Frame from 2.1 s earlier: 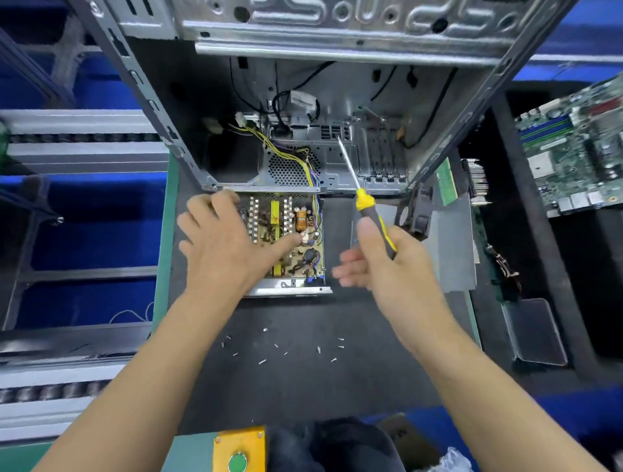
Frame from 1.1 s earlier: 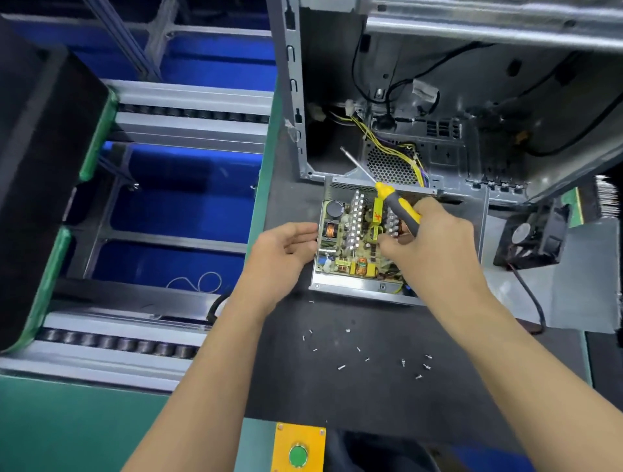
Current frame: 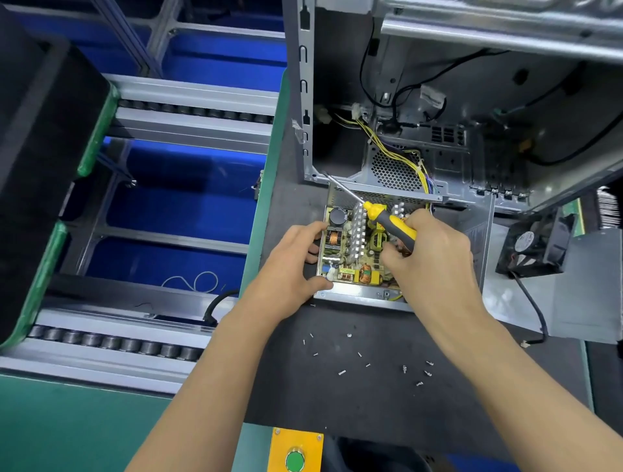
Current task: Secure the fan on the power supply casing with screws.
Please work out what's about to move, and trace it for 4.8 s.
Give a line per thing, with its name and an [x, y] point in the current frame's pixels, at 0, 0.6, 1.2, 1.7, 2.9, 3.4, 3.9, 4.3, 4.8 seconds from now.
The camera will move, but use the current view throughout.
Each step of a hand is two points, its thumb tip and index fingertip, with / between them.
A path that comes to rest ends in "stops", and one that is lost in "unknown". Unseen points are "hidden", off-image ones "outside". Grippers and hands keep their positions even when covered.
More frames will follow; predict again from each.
yellow and black screwdriver: [377, 211] [501, 181] [449, 255] [455, 239] [426, 266] [446, 268] [439, 251] [429, 251] [424, 245]
open power supply with circuit board: [370, 246] [376, 248] [388, 250] [382, 251] [379, 255] [384, 254] [379, 253] stops
left hand: [332, 285]/[328, 223] [337, 238]/[334, 190] [421, 257]/[384, 207] [407, 246]/[376, 189] [406, 271]/[395, 224] [419, 273]/[389, 215] [416, 273]/[391, 216] [407, 273]/[389, 217] [401, 272]/[389, 215]
right hand: [394, 241]/[404, 240] [491, 228]/[526, 232] [455, 292]/[460, 266] [441, 278]/[450, 282] [431, 292]/[437, 286] [447, 288]/[463, 300] [433, 283]/[444, 291] [427, 291]/[440, 289] [427, 283]/[439, 280]

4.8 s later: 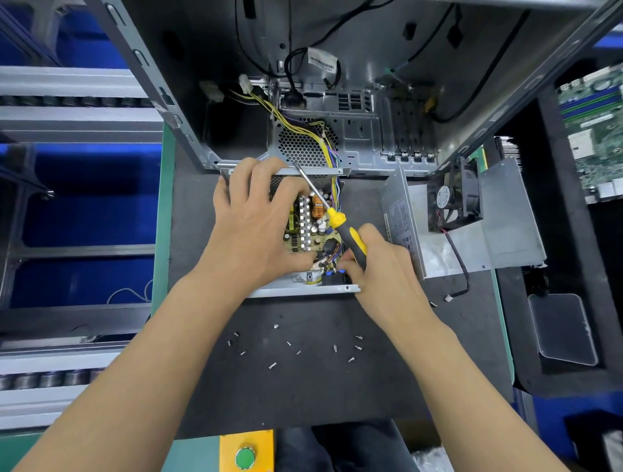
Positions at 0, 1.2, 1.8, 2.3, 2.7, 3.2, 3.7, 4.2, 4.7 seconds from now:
yellow and black screwdriver: [338, 220] [437, 208] [433, 265] [405, 281] [399, 285] [398, 288] [389, 293] [379, 303] [381, 302]
left hand: [317, 252]/[297, 194] [321, 254]/[321, 194] [345, 246]/[345, 249] [343, 250]/[342, 253] [346, 251]/[343, 253] stops
right hand: [347, 258]/[355, 253] [448, 235]/[447, 231] [455, 260]/[455, 263] [411, 280]/[420, 286] [405, 285]/[413, 290] [408, 290]/[409, 293] [402, 296]/[402, 296] [386, 311]/[387, 306] [387, 307]/[394, 306]

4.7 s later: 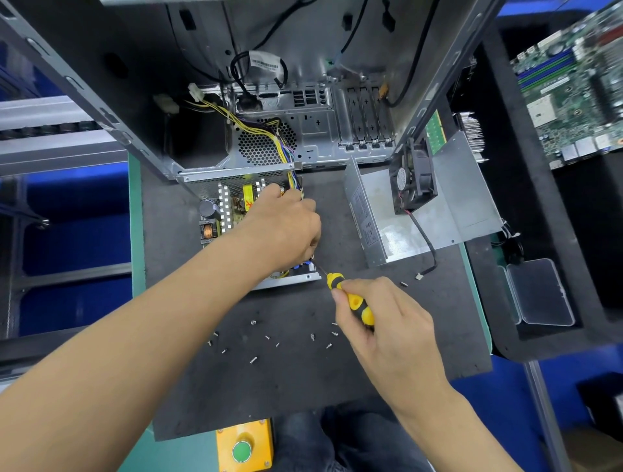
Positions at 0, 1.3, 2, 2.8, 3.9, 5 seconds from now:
yellow and black screwdriver: [338, 283] [319, 239] hidden hidden [320, 236] [312, 252]
left hand: [316, 238]/[311, 241] [293, 242]/[277, 173] [287, 242]/[256, 162] [281, 243]/[256, 164] [284, 242]/[257, 164] [288, 240]/[257, 164]
right hand: [343, 287]/[351, 285] [337, 237]/[331, 233] [301, 236]/[315, 220] [303, 232]/[317, 231] [314, 238]/[340, 220] [326, 244]/[338, 240]

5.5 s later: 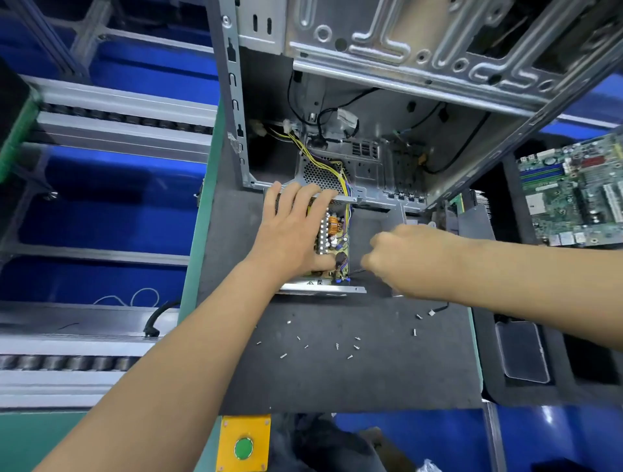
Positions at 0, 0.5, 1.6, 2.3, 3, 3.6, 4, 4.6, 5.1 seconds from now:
yellow and black screwdriver: [360, 270] [357, 271] [371, 263] [410, 232] [423, 270] [346, 277] [338, 272] [331, 272] [328, 273]
left hand: [330, 263]/[325, 193] [332, 258]/[326, 190] [329, 258]/[325, 191] [334, 278]/[327, 281] [365, 333]/[365, 333] [264, 265]/[256, 255] [268, 268]/[265, 255] [263, 266]/[259, 256] [260, 266]/[257, 256]
right hand: [389, 263]/[378, 264] [371, 262]/[381, 268] [369, 263]/[373, 266] [404, 230]/[403, 236] [420, 271]/[415, 274] [351, 285]/[333, 271] [343, 277]/[325, 267] [334, 276]/[316, 268] [331, 277]/[312, 267]

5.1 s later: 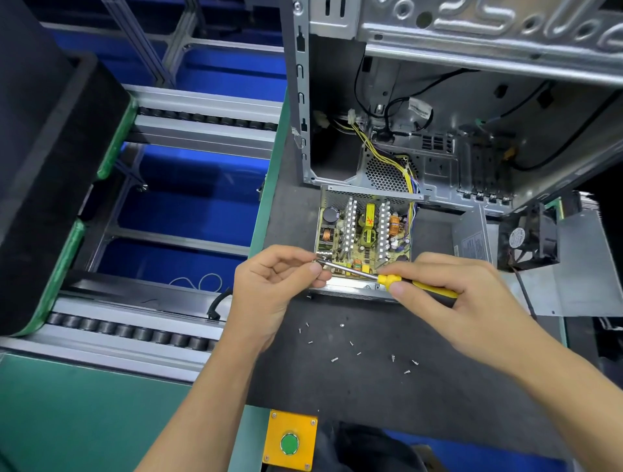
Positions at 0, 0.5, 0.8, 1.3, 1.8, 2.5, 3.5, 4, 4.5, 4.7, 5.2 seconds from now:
yellow and black screwdriver: [390, 280] [387, 282] [384, 269] [353, 225] [349, 217] [344, 224] [335, 243] [345, 241] [358, 237] [357, 240] [367, 237]
small silver screw: [318, 260] [317, 260] [317, 257] [304, 247] [307, 255] [310, 260] hidden hidden hidden hidden hidden
left hand: [317, 266]/[314, 256] [315, 266]/[312, 256] [315, 264]/[313, 252] [305, 257]/[301, 243] [312, 260]/[306, 233] [317, 270]/[311, 246] [311, 277]/[310, 264] [317, 277]/[313, 259] [319, 275]/[314, 262] [321, 276]/[314, 261] [342, 308]/[320, 251]
right hand: [394, 285]/[373, 272] [389, 288]/[370, 275] [384, 275]/[373, 266] [345, 215]/[369, 206] [351, 190]/[365, 198] [338, 202]/[358, 209] [315, 247]/[332, 241] [341, 226]/[357, 222] [363, 220]/[376, 220] [363, 224]/[375, 222] [378, 220]/[388, 222]

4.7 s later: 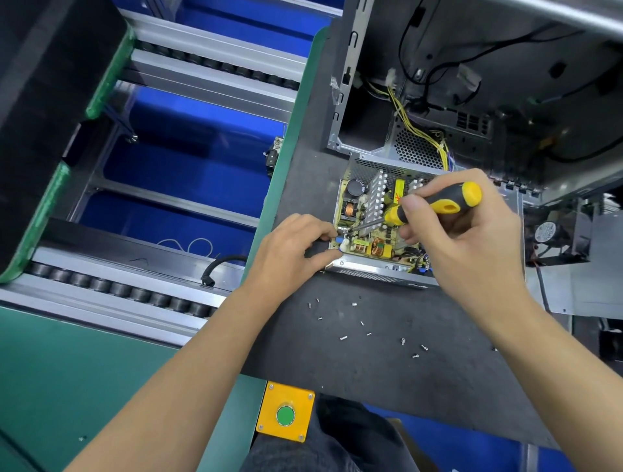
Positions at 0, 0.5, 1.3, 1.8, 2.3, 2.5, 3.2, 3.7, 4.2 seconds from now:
yellow and black screwdriver: [399, 214] [408, 213] [384, 228] [384, 234] [379, 236] [376, 233] [347, 241] [348, 239] [344, 230]
open power supply with circuit board: [384, 227] [385, 225] [385, 222] [384, 221] [382, 220] [381, 219] [379, 221] [377, 227] [385, 240]
left hand: [336, 251]/[331, 235] [360, 287]/[340, 224] [355, 278]/[342, 228] [354, 278]/[342, 230] [355, 278]/[343, 230] [354, 278]/[342, 230] [353, 273]/[340, 233] [341, 305]/[333, 236] [343, 274]/[333, 242]
right hand: [409, 197]/[423, 196] [424, 195]/[436, 198] [385, 215]/[397, 213] [362, 229]/[374, 223] [355, 233]/[368, 226] [351, 235]/[371, 223] [336, 238]/[340, 224] [356, 238]/[350, 226] [354, 210]/[348, 204]

